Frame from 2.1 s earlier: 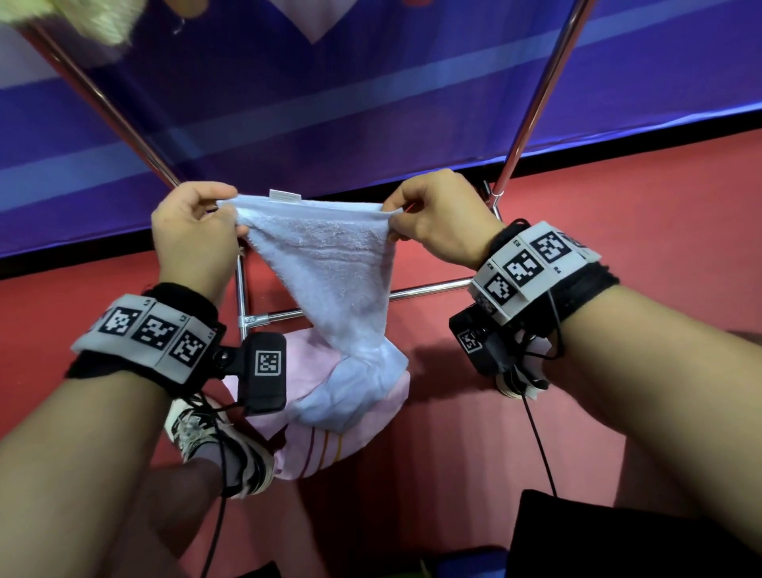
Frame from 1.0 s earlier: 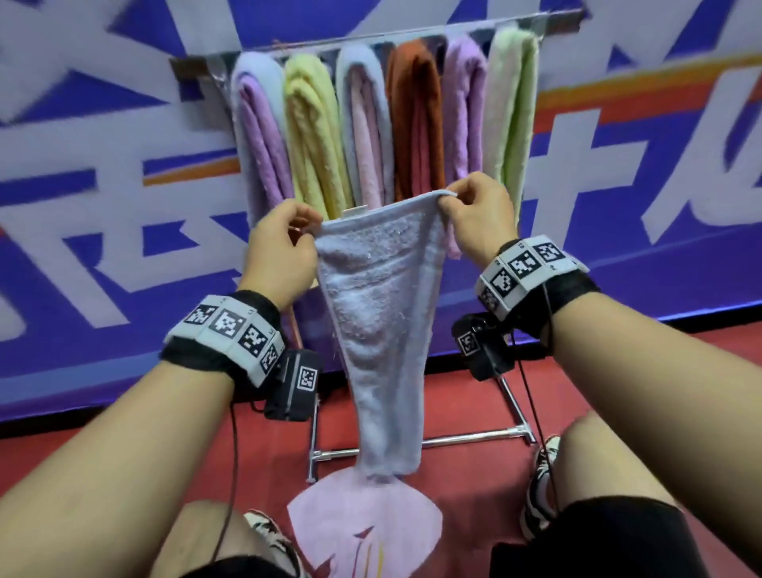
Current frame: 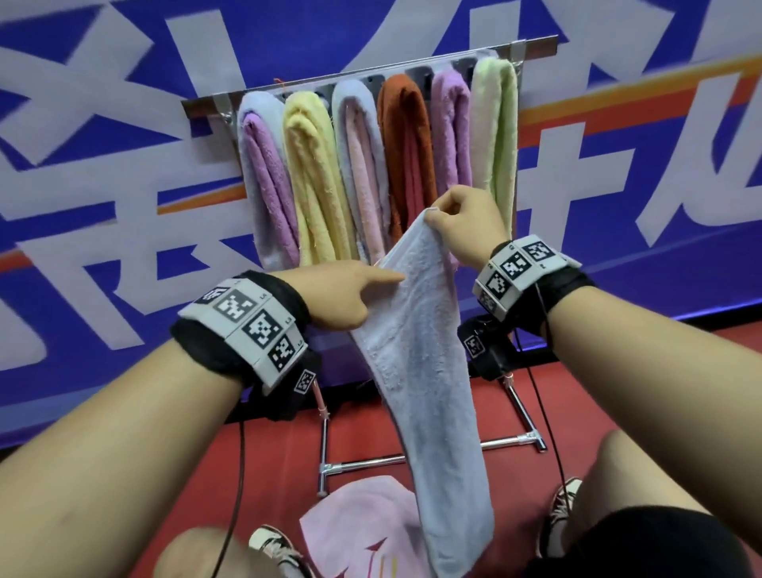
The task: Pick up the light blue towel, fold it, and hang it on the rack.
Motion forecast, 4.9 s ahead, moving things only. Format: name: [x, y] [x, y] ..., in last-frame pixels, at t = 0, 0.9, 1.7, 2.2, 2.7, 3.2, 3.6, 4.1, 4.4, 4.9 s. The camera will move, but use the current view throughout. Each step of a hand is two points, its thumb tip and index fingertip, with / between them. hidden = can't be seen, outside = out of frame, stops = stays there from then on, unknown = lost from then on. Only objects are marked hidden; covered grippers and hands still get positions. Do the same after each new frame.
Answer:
light blue towel: [426, 381] [391, 370] [418, 381] [407, 384] [395, 384] [406, 380] [401, 371] [384, 365] [390, 360] [409, 382]
left hand: [350, 302]/[409, 269] [368, 292]/[379, 255] [384, 276]/[381, 245] [397, 271]/[394, 247] [357, 274]/[373, 234] [371, 291]/[349, 252] [374, 289]/[395, 273] [363, 285]/[372, 255] [362, 279]/[373, 250] [382, 295]/[376, 276]
right hand: [429, 209]/[430, 215] [389, 275]/[393, 276] [392, 272]/[393, 273] [409, 284]/[380, 267] [390, 276]/[391, 243] [398, 257]/[399, 242] [399, 252]/[409, 236] [389, 267]/[398, 251] [394, 301]/[388, 294] [411, 324]/[391, 308]

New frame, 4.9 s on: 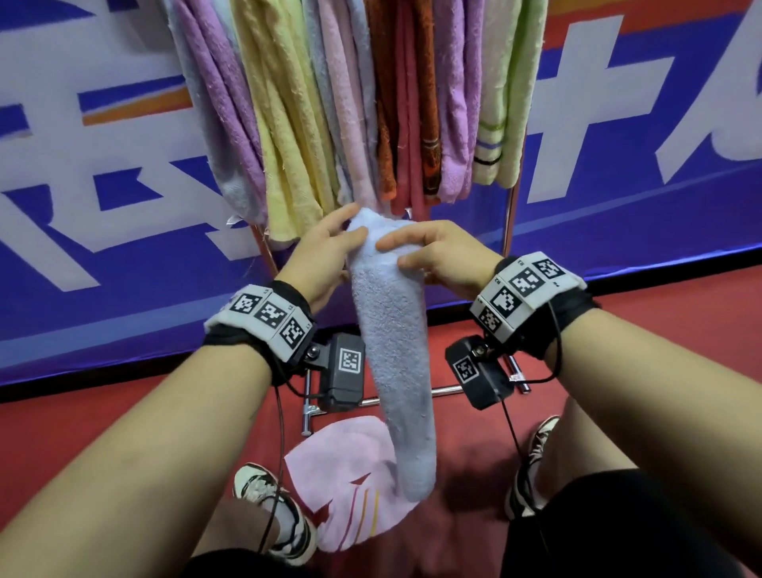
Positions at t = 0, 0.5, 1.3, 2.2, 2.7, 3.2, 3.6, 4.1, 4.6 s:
light blue towel: [395, 334] [397, 330] [372, 327] [375, 314] [379, 315] [386, 319] [370, 317] [386, 323] [370, 320]
left hand: [365, 231]/[358, 206] [384, 305]/[386, 283] [358, 297]/[361, 282] [368, 303]/[368, 288] [369, 309]/[367, 282] [376, 312]/[378, 292] [368, 301]/[366, 285] [372, 311]/[372, 289] [365, 303]/[364, 289]
right hand: [400, 267]/[376, 247] [410, 274]/[400, 257] [383, 326]/[367, 316] [391, 312]/[378, 293] [391, 311]/[380, 291] [393, 304]/[384, 283] [388, 315]/[375, 298] [392, 305]/[381, 290] [388, 312]/[375, 300]

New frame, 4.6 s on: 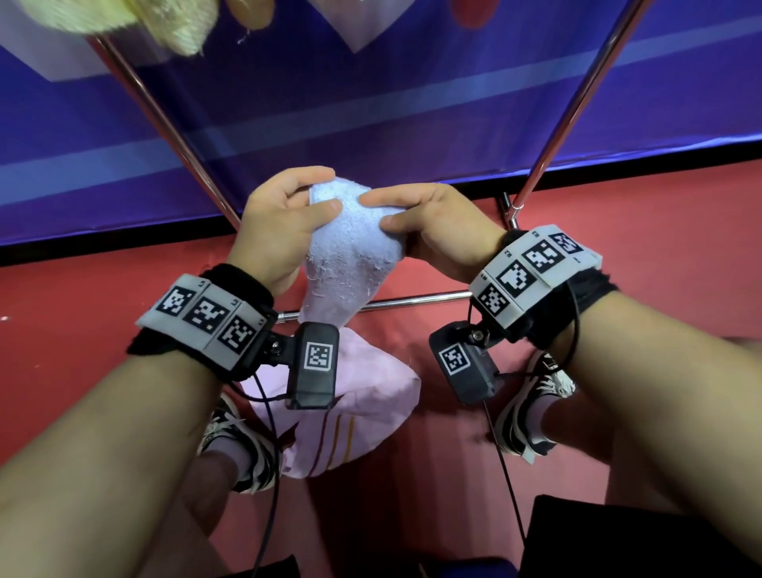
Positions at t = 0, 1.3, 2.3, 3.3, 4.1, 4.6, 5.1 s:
light blue towel: [349, 244] [381, 226] [375, 230] hidden hidden hidden hidden
left hand: [338, 206]/[336, 179] [336, 189]/[346, 168] [331, 154]/[376, 150] unknown
right hand: [383, 228]/[359, 204] [392, 169]/[387, 181] [395, 149]/[368, 149] unknown

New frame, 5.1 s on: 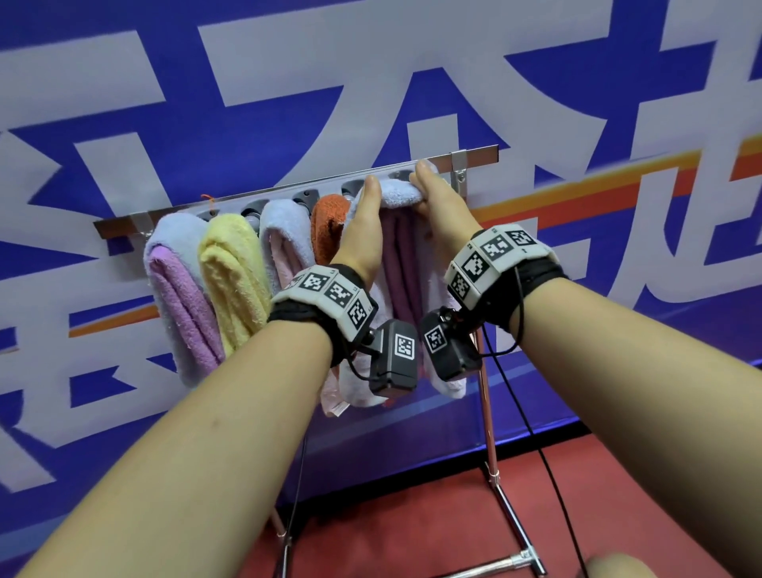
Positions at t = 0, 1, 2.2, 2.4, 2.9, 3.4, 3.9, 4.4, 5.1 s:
light blue towel: [398, 195] [393, 197] [375, 233] [375, 237] [374, 249] [379, 236] [378, 253] [377, 257] [384, 270]
left hand: [376, 178]/[414, 188] [381, 185]/[399, 196] [410, 301]/[406, 263] [410, 297]/[397, 276] [414, 314]/[387, 261] [427, 299]/[404, 250] [419, 325]/[403, 276] [415, 359]/[405, 307] [383, 348]/[378, 293]
right hand: [411, 160]/[403, 184] [406, 179]/[396, 209] [437, 229]/[425, 237] [446, 230]/[435, 235] [426, 260]/[412, 274] [434, 255]/[414, 263] [422, 295]/[429, 269] [432, 349]/[418, 310] [445, 345]/[431, 311]

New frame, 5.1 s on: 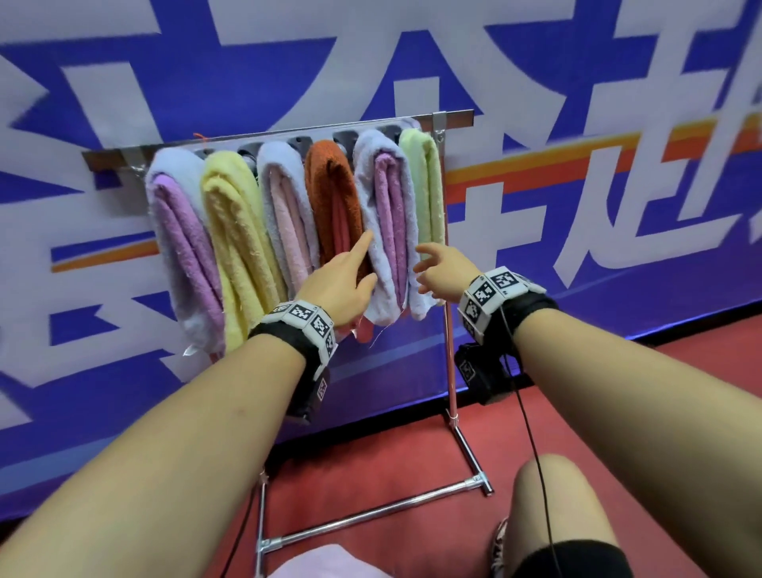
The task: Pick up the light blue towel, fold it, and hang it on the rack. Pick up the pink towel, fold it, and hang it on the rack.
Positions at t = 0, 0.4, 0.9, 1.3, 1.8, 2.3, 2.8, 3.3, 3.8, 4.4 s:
pink striped towel: [327, 564] [327, 564] [327, 564] [327, 564] [327, 564] [327, 564] [327, 564] outside [303, 562] [290, 509]
left hand: [373, 272]/[369, 225] [337, 253]/[330, 228] [311, 316]/[307, 304] [298, 399]/[289, 383] [266, 491]/[259, 479] outside outside outside [290, 545]/[293, 530] [303, 409]/[304, 388]
right hand: [424, 272]/[413, 247] [384, 250]/[376, 244] [368, 317]/[361, 325] [351, 390]/[346, 397] [328, 466]/[326, 473] [310, 550]/[312, 560] [323, 565]/[321, 573] [327, 561]/[325, 569] [310, 535]/[309, 536] [322, 432]/[318, 423]

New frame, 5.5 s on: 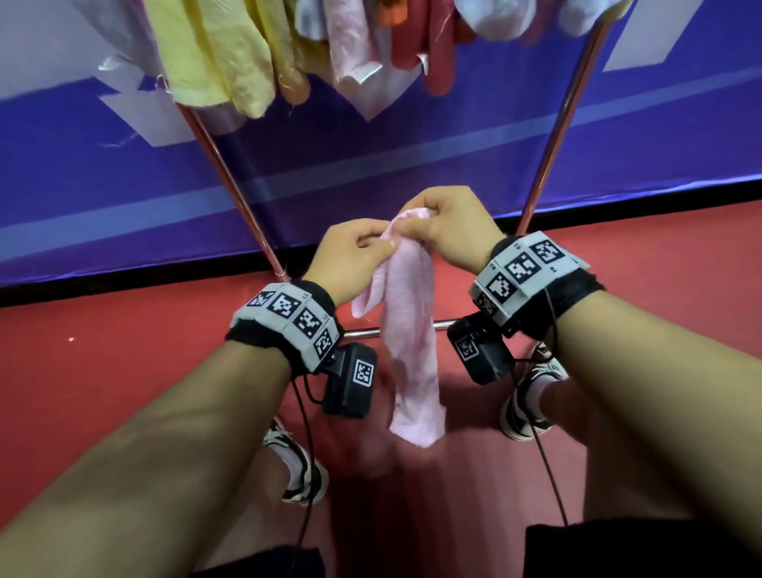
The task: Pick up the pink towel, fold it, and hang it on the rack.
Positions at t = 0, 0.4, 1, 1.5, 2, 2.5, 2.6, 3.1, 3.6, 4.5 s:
pink striped towel: [408, 316] [399, 305] [397, 308] [400, 310] [400, 309] [398, 312] [398, 312] [394, 306] [391, 299] [397, 294]
left hand: [391, 240]/[401, 231] [363, 216]/[375, 204] [379, 198]/[381, 205] [371, 215]/[374, 205] [376, 206]/[378, 202] [377, 212]/[383, 206] [383, 215]/[382, 205] [369, 211]/[387, 193] [354, 193]/[363, 183] [358, 200]/[362, 193]
right hand: [395, 224]/[396, 222] [393, 210]/[386, 210] [376, 212]/[371, 210] [389, 220]/[386, 213] [391, 211]/[388, 209] [386, 222]/[377, 217] [392, 224]/[377, 215] [396, 230]/[388, 176] [388, 232]/[382, 198] [389, 214]/[392, 212]

